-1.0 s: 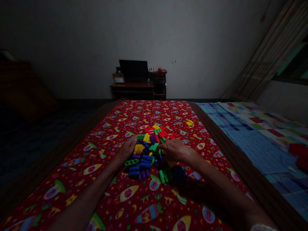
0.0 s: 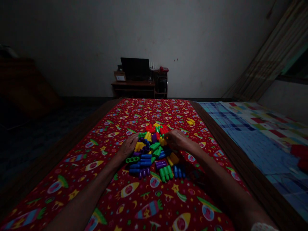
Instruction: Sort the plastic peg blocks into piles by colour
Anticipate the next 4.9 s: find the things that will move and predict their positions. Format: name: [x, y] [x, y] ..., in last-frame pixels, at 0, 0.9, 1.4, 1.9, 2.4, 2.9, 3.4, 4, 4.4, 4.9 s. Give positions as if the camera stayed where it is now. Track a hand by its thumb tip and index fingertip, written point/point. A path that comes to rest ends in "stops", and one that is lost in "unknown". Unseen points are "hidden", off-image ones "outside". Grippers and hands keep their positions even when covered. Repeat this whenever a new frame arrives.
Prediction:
yellow peg block: [163, 141] [190, 126] stops
yellow peg block: [173, 158] [170, 161] [189, 124] [194, 126] [194, 126] [194, 126] [194, 126] hidden hidden hidden
yellow peg block: [157, 125] [157, 125] [157, 125] [157, 125] [160, 121] [163, 122] [197, 122] stops
right hand: [169, 141]/[168, 143] [170, 158]/[172, 156] [187, 127]/[189, 129] [170, 123]/[169, 123] [160, 124]/[159, 125] [162, 127]/[160, 126] [200, 120]/[198, 119] [185, 126]/[187, 123] [171, 119]/[169, 116] [159, 136]/[154, 133]

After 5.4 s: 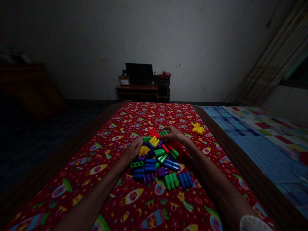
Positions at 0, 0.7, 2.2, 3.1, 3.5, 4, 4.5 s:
yellow peg block: [154, 141] [154, 141] [192, 122] hidden hidden hidden hidden
yellow peg block: [144, 151] [144, 151] [144, 151] [181, 126] [196, 116] [202, 127] hidden
left hand: [143, 141]/[147, 139] [143, 141]/[147, 139] [143, 141]/[147, 139] [139, 140]/[146, 139] [144, 141]/[147, 139] [143, 142]/[146, 139] [135, 136]/[144, 134]
right hand: [161, 137]/[161, 133] [194, 122]/[192, 120] [191, 121]/[190, 120] unknown

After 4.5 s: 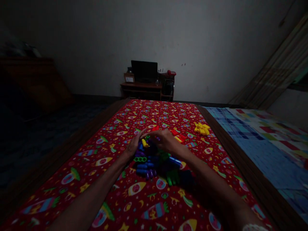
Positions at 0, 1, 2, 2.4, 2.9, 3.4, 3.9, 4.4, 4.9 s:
yellow peg block: [144, 142] [207, 124] hidden hidden hidden hidden hidden hidden hidden
yellow peg block: hidden hidden [154, 137] [170, 126] [214, 126] [210, 133] hidden hidden hidden
yellow peg block: hidden hidden hidden hidden hidden hidden hidden [158, 150] [208, 124]
left hand: [139, 132]/[147, 130] [140, 131]/[148, 134] [153, 141]/[152, 132] [151, 139]/[153, 132] [149, 140]/[152, 138] stops
right hand: [151, 138]/[147, 138] [210, 124]/[209, 122] [159, 142]/[154, 135] [175, 130]/[171, 129] [216, 129]/[215, 126] [215, 136]/[211, 134] [160, 154]/[157, 157] [160, 152]/[161, 154] [208, 125]/[209, 126]

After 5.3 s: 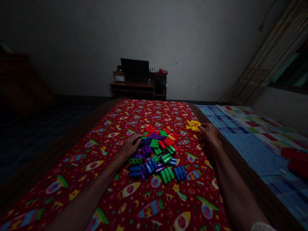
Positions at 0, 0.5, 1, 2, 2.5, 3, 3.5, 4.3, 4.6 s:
yellow peg block: [171, 137] [169, 136] [167, 136] [200, 131] [197, 131] hidden hidden hidden hidden
red peg block: [175, 135] [175, 135] [175, 135] [175, 135] [175, 135] [175, 135] [175, 135] [172, 134] [174, 124]
right hand: [200, 126]/[200, 126] [162, 148]/[159, 147] [171, 140]/[170, 139] [202, 126]/[200, 123] [201, 127]/[199, 126] [198, 142]/[198, 140] [197, 131]/[195, 131] [172, 130]/[171, 126] [174, 124]/[174, 120]

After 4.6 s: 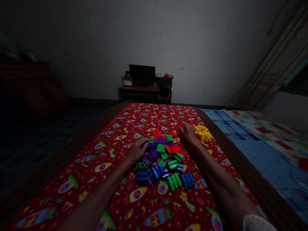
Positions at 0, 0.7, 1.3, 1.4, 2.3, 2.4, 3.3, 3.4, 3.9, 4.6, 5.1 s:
red peg block: [155, 133] [155, 133] [155, 133] [155, 133] [155, 133] [155, 133] [155, 133] [156, 132] [175, 128] [174, 128] hidden
red peg block: hidden hidden hidden hidden hidden hidden [156, 139] [156, 139] [156, 139] [157, 138] [179, 127]
right hand: [180, 128]/[180, 124] [179, 131]/[179, 129] [162, 138]/[159, 136] [160, 138]/[159, 136] [158, 136]/[158, 137] [158, 139]/[156, 138] [169, 127]/[166, 126] [159, 132]/[155, 128] [178, 125]/[176, 123] [160, 135]/[158, 136] [183, 125]/[181, 123]

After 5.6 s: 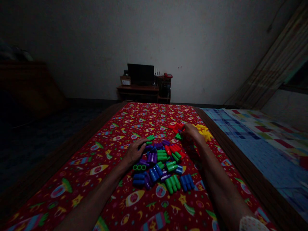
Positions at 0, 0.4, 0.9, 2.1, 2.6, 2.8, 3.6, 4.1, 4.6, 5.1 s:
red peg block: [168, 150] [168, 150] [168, 150] [168, 150] [165, 134] [177, 127] [178, 128] hidden hidden hidden
red peg block: [173, 149] [173, 149] [173, 149] [173, 149] [173, 149] [173, 149] [168, 149] [183, 130] stops
green peg block: [179, 137] [179, 137] [179, 137] [179, 137] [179, 137] [179, 137] [179, 137] [179, 137] [178, 137] [168, 142]
purple peg block: hidden hidden [173, 130] [156, 139] stops
left hand: [146, 144]/[151, 142] [146, 144]/[150, 142] [146, 144]/[150, 142] [146, 142]/[151, 142] [158, 149]/[157, 147] [154, 144]/[155, 144] [140, 140]/[143, 136] [141, 141]/[145, 138] stops
right hand: [182, 133]/[183, 132] [184, 132]/[184, 132] [175, 131]/[176, 134] [179, 128]/[177, 129] [168, 131]/[167, 131] [181, 125]/[180, 124] [167, 153]/[166, 152] [186, 130]/[182, 127] [181, 140]/[178, 136] [173, 143]/[168, 141]

